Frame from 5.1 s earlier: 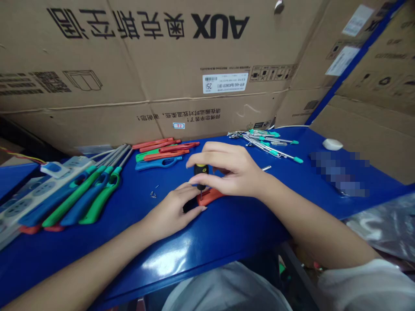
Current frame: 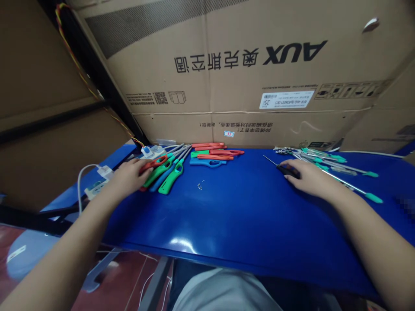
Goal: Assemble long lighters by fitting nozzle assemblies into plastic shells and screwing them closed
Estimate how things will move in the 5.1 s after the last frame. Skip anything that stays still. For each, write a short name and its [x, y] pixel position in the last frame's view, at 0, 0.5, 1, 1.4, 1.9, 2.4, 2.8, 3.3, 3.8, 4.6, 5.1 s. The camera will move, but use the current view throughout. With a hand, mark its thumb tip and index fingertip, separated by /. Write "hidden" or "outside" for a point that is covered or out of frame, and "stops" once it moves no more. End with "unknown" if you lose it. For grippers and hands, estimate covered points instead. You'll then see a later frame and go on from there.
black and yellow screwdriver: [286, 169] [286, 169] [295, 166] [300, 163] [302, 165] stops
red plastic shell half: hidden hidden hidden hidden hidden [257, 191] [244, 183] [244, 185] [246, 183] [244, 182] [243, 180]
red plastic shell half: hidden hidden hidden hidden hidden [257, 195] [245, 187] [245, 188] [250, 192] [249, 200] [249, 195]
left hand: [151, 169]/[153, 164] [155, 170]/[152, 161] [200, 164]/[203, 157] [222, 154]/[225, 152] [235, 151]/[233, 154] [256, 201]/[254, 201] [235, 195]/[237, 177] [233, 193]/[236, 182] [230, 191]/[234, 175] [241, 199]/[242, 186] [235, 198]/[237, 191]
right hand: [285, 175]/[277, 166] [285, 174]/[277, 166] [292, 172]/[289, 164] [297, 168]/[294, 162] [280, 165]/[276, 166] [262, 201]/[261, 198] [264, 193]/[268, 193] [264, 192]/[263, 188] [269, 172]/[266, 176] [266, 194]/[269, 195] [304, 166]/[298, 163]

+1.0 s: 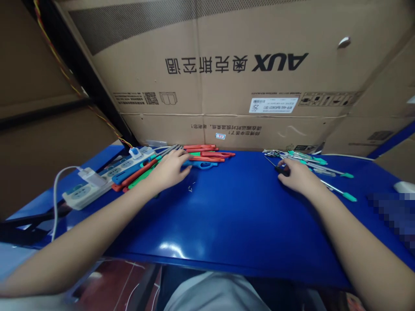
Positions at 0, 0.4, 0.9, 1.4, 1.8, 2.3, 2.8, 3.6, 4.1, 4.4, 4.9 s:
red plastic shell half: hidden hidden hidden [247, 193] [234, 185] [234, 187] [236, 185] [235, 184] stops
red plastic shell half: hidden hidden hidden [253, 194] [245, 188] [239, 188] [244, 192] [245, 198] [244, 194] [231, 193] [231, 193]
left hand: [190, 166]/[194, 159] [213, 156]/[216, 154] [226, 154]/[224, 156] [245, 203]/[244, 203] [225, 197]/[228, 179] [223, 195]/[227, 184] [220, 193]/[224, 178] [230, 201]/[232, 188] [225, 200]/[227, 193] [224, 199]/[225, 193] [223, 199]/[224, 195]
right hand: [279, 174]/[277, 167] [284, 170]/[281, 165] [268, 168]/[264, 168] [251, 202]/[250, 200] [253, 195]/[256, 194] [253, 193]/[252, 190] [258, 174]/[255, 178] [255, 195]/[257, 197] [290, 168]/[285, 165] [321, 182]/[317, 177] [320, 182]/[325, 180]

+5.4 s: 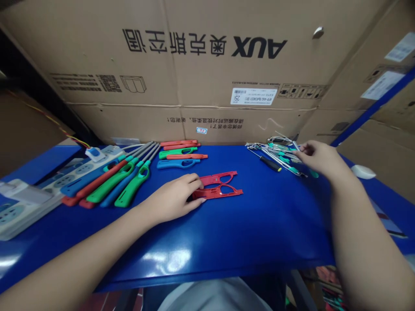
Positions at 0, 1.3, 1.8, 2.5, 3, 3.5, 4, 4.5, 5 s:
metal nozzle assembly with teal tip and wires: [302, 154] [250, 172] [248, 172] [243, 175] [239, 185] [242, 183] [244, 191] stops
left hand: [204, 198]/[202, 194] [203, 206]/[210, 187] [205, 202]/[212, 191] [209, 182]/[214, 181] [208, 197]/[220, 184] [212, 186]/[212, 184] [207, 190]/[210, 189] [210, 193]/[212, 192] [206, 193]/[213, 192]
right hand: [294, 154]/[301, 154] [245, 174]/[247, 173] [245, 175]/[246, 174] [240, 181]/[242, 179] [237, 188]/[235, 188] [241, 186]/[239, 187] [244, 192]/[242, 194] [246, 195]/[246, 198] [243, 190]/[243, 193]

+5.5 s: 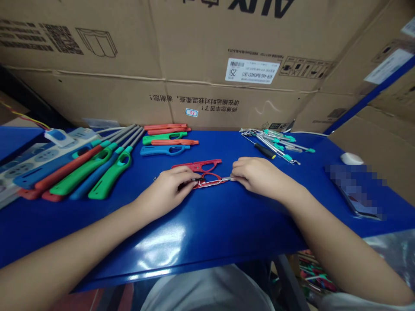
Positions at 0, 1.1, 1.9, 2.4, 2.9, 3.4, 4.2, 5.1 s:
red plastic shell half: [204, 181] [203, 184] [201, 184] [202, 193] [201, 196] [201, 197] [200, 194] [206, 193]
left hand: [197, 182]/[204, 179] [197, 184]/[203, 179] [196, 181]/[202, 181] [203, 187]/[208, 185] [206, 188]/[208, 185] [206, 188]/[207, 191] [199, 201]/[207, 182] [205, 200]/[209, 190]
right hand: [235, 177]/[238, 183] [218, 183]/[219, 184] [218, 189]/[220, 188] [214, 185]/[211, 186] [214, 184]/[212, 184] [213, 185]/[212, 185] [216, 186]/[213, 187] [216, 185]/[216, 188]

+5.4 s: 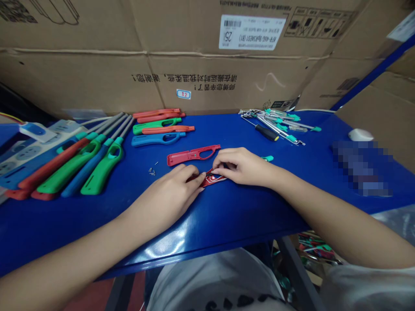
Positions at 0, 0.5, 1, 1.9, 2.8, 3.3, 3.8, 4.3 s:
right hand: [214, 173]/[216, 175] [214, 174]/[215, 175] [218, 184]/[220, 181] [228, 181]/[228, 180] [221, 179]/[223, 176] [220, 181]/[224, 176] [224, 174]/[227, 176] [220, 177]/[222, 178]

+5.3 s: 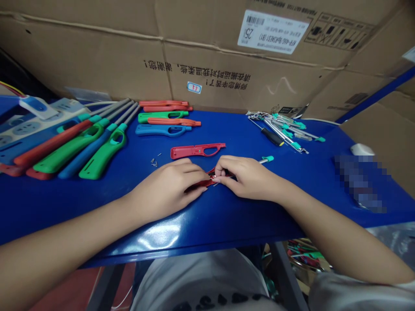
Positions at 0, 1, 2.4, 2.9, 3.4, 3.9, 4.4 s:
red plastic shell half: [206, 181] [209, 179] [208, 177] [210, 176] stops
right hand: [217, 178]/[221, 179] [218, 179]/[218, 179] [223, 178]/[225, 180] [244, 180]/[226, 180] [241, 181]/[229, 176] [239, 175]/[234, 175] [229, 176]/[230, 176]

